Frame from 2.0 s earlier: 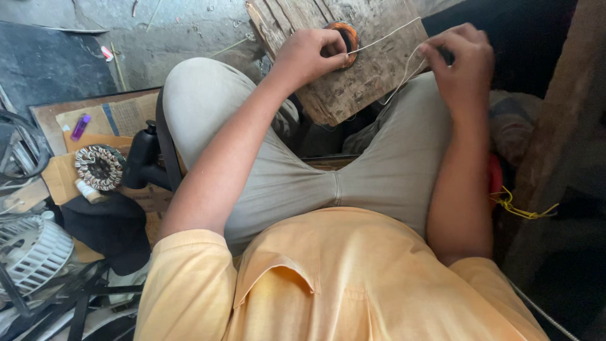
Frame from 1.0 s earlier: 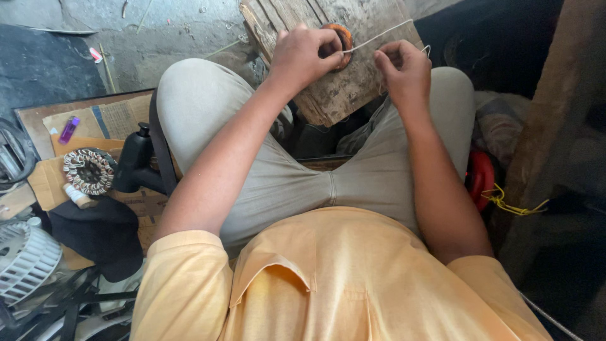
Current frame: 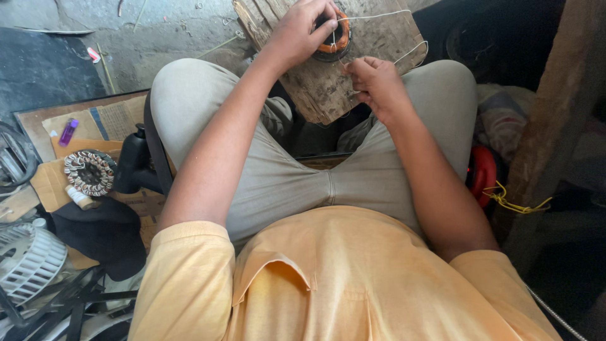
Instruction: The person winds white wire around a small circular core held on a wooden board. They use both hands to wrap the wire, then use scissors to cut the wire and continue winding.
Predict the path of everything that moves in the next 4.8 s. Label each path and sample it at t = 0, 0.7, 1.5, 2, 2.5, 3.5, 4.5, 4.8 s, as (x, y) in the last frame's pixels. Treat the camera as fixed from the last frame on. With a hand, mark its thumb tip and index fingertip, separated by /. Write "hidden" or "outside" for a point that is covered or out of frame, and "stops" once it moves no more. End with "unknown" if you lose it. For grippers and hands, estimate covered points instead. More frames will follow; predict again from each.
copper-wound circular core: (331, 37) (331, 38) (330, 42) (328, 41) (329, 41) (330, 42) (320, 33) (319, 31)
white wire: (409, 52) (409, 54) (408, 52) (407, 54) (407, 55) (408, 56) (406, 59) (352, 61)
left hand: (333, 22)/(327, 21) (333, 22)/(327, 19) (331, 36)/(324, 28) (324, 36)/(317, 29) (322, 38)/(315, 35) (322, 44)/(313, 44) (313, 24)/(310, 19) (311, 27)/(304, 26)
right hand: (350, 66)/(349, 74) (348, 63)/(347, 69) (346, 73)/(351, 77) (345, 68)/(350, 73) (340, 65)/(341, 71) (334, 48)/(342, 44) (331, 20)/(335, 20) (343, 17)/(342, 18)

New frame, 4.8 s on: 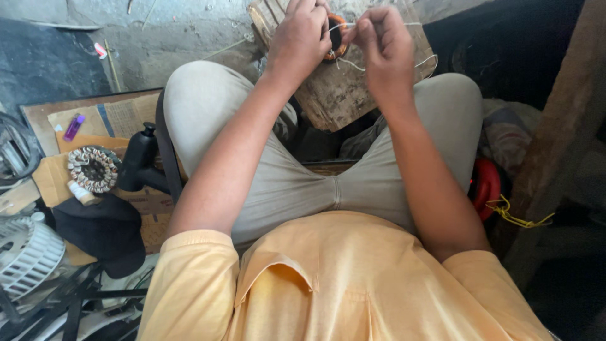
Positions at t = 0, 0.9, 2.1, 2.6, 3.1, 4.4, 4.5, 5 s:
white wire: (365, 68) (400, 68) (365, 65) (356, 66) (377, 73) (341, 72) (338, 74) (352, 86)
left hand: (325, 33)/(319, 31) (326, 34)/(319, 29) (328, 35)/(324, 30) (328, 38)/(324, 32) (328, 39)/(322, 37) (328, 25)/(310, 26) (327, 43)/(312, 65) (368, 165)/(378, 168)
right hand: (359, 25)/(357, 26) (333, 31)/(338, 29) (416, 101)/(408, 112) (342, 92)/(354, 86) (420, 124)/(408, 117) (338, 84)/(340, 99) (333, 105)/(339, 118) (365, 87)/(350, 100)

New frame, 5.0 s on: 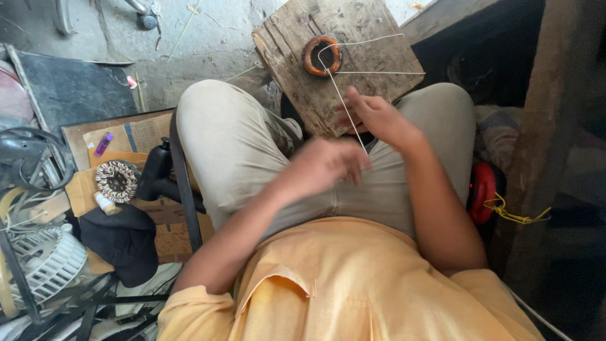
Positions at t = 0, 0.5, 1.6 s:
white wire: (339, 93) (342, 103) (349, 100)
left hand: (354, 164)/(364, 167) (336, 76)/(349, 79) (321, 55)/(318, 47)
right hand: (351, 93)/(338, 106) (402, 201)/(400, 204) (372, 132)/(383, 141)

